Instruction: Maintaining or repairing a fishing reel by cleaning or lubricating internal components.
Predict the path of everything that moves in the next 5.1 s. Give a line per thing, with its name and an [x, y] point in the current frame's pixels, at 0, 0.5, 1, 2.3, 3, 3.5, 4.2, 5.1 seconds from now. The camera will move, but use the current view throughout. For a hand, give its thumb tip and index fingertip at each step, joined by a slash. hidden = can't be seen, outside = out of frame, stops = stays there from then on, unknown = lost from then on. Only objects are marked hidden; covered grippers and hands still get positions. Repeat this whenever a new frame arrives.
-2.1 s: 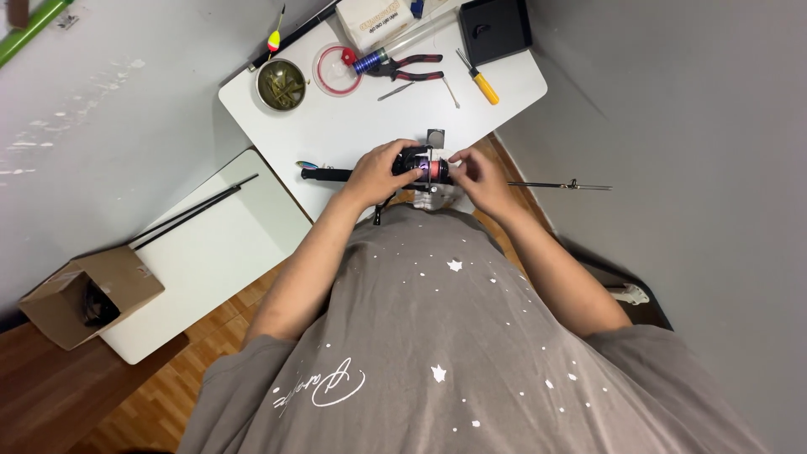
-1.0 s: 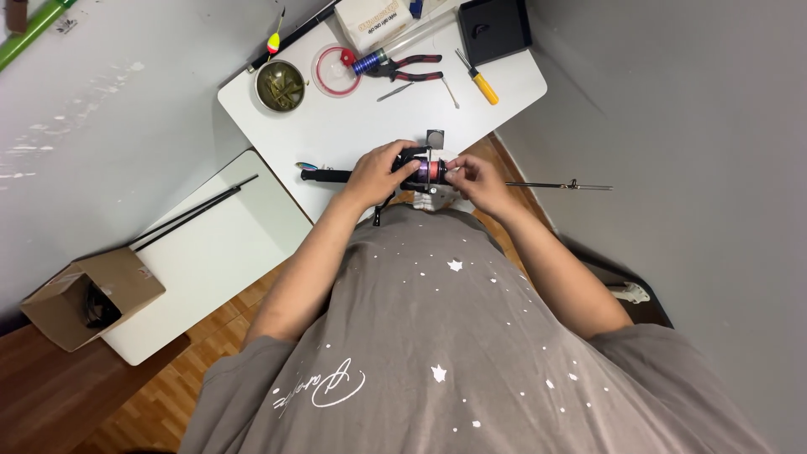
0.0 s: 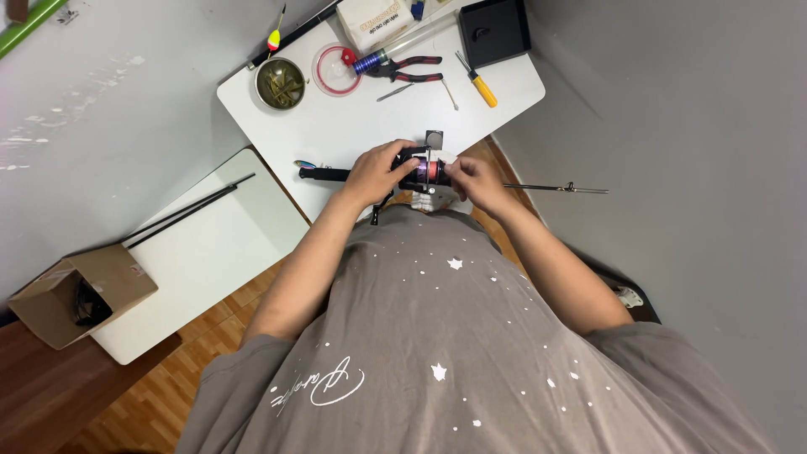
right hand: [447, 167]/[449, 179] [448, 173]/[447, 167] [447, 164]/[449, 177] [446, 168]/[449, 177] [447, 165]/[447, 184] [445, 183]/[448, 159] [447, 161]/[448, 181] [448, 178]/[447, 167]

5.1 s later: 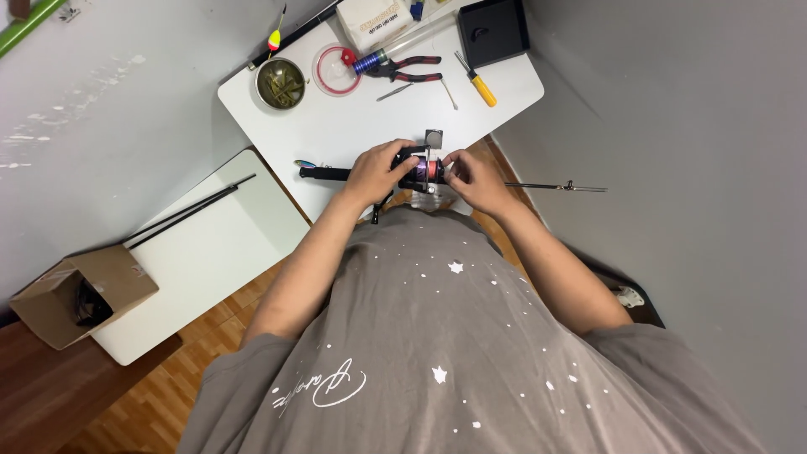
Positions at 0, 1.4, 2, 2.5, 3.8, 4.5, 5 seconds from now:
black and purple fishing reel: [419, 169] [419, 170] [417, 171] [418, 173] [400, 175] stops
left hand: [416, 159]/[413, 144] [417, 161]/[414, 147] [418, 163]/[414, 147] [418, 163]/[415, 149] [415, 164]/[410, 146] [353, 193]/[339, 175] [358, 186]/[346, 165]
right hand: [447, 177]/[446, 166] [447, 162]/[447, 182] [444, 182]/[450, 171] [448, 164]/[449, 177] [499, 51]/[503, 48] [494, 48]/[494, 36] [498, 48]/[501, 42]

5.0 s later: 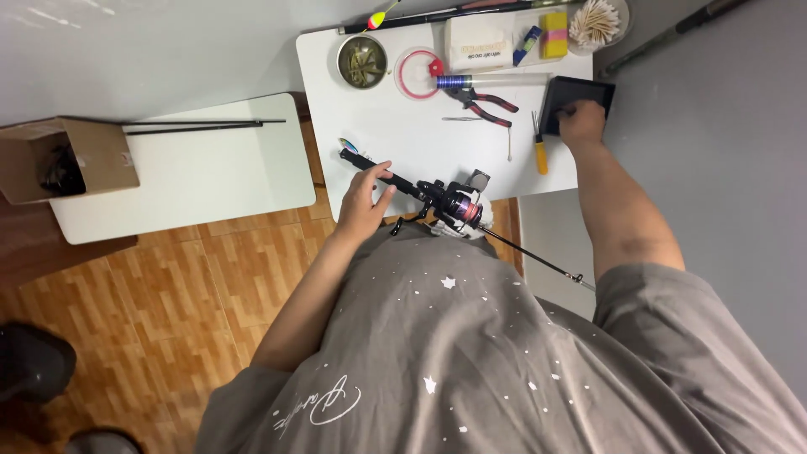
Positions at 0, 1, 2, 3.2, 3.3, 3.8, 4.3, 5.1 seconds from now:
small black reel knob: [564, 112] [453, 169] [470, 183] [380, 166] [376, 164] [408, 167] [429, 164] [440, 168]
left hand: [393, 187]/[389, 163] [453, 171]/[461, 146] [455, 171]/[461, 152] [389, 174]/[380, 162] [387, 173]/[378, 161] [407, 180]/[400, 167] [417, 182]/[412, 168] [423, 183]/[417, 169]
right hand: [559, 114]/[564, 109] [465, 160]/[466, 152] [464, 179]/[465, 164] [483, 134]/[489, 136] [483, 135]/[488, 134] [493, 132]/[495, 127] [492, 139]/[493, 133] [512, 151]/[515, 142]

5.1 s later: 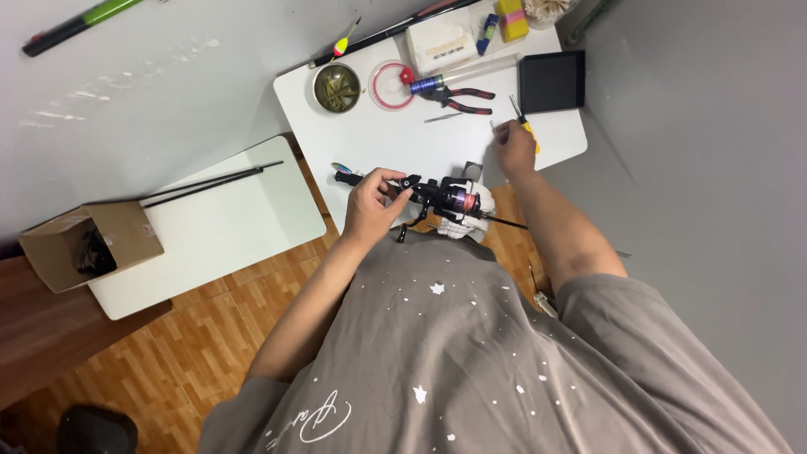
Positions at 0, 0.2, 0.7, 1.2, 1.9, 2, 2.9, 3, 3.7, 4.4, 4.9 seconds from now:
small black reel knob: [410, 182] [420, 178] [464, 174] [468, 181] [466, 185] [467, 186] [465, 183] [465, 183] [463, 181] [468, 187] [473, 192]
cotton swab: [494, 130] [483, 138] [516, 164] [489, 192] [476, 192] [480, 183] [475, 185] [468, 193] [467, 188] [476, 190] [481, 192]
left hand: [410, 192]/[402, 180] [419, 189]/[412, 176] [465, 188]/[451, 173] [468, 195]/[457, 181] [465, 198]/[459, 182] [466, 198]/[460, 183] [462, 195]/[452, 182] [458, 194]/[450, 183] [453, 190]/[449, 182] [468, 196]/[465, 183] [471, 199]/[470, 184]
right hand: [498, 141]/[499, 131] [486, 146]/[489, 127] [511, 168]/[524, 138] [491, 199]/[487, 184] [478, 195]/[481, 188] [479, 193]/[484, 186] [480, 196]/[483, 187] [477, 199]/[476, 191] [474, 200]/[475, 194] [482, 198]/[485, 189] [485, 198]/[488, 189]

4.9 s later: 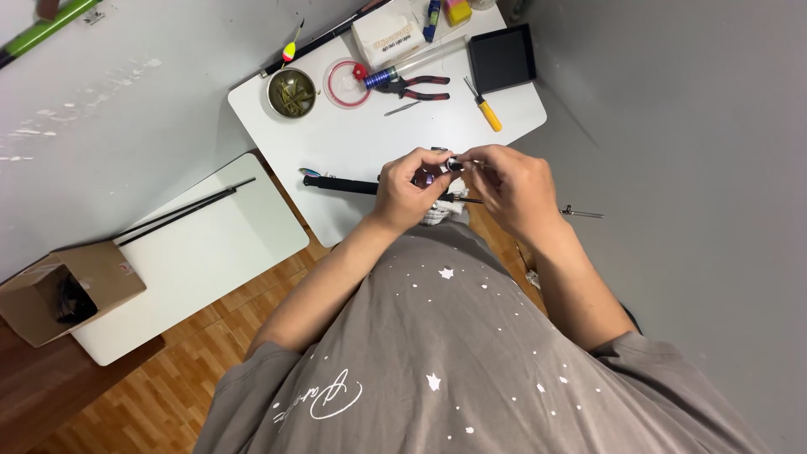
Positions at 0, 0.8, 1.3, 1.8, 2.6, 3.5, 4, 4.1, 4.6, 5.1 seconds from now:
left hand: [451, 174]/[448, 158] [447, 169]/[446, 156] [448, 158]/[437, 148] [444, 166]/[433, 157] [443, 169]/[430, 162] [446, 169]/[440, 157] [449, 171]/[453, 155] [448, 171]/[454, 155] [450, 172]/[456, 156] [449, 169]/[455, 149]
right hand: [464, 167]/[465, 157] [463, 169]/[465, 162] [468, 160]/[472, 151] [462, 166]/[464, 156] [464, 167]/[464, 157] [464, 167]/[464, 160] [472, 158]/[474, 151] [473, 159]/[473, 151] [475, 167]/[475, 162] [474, 168]/[480, 165]

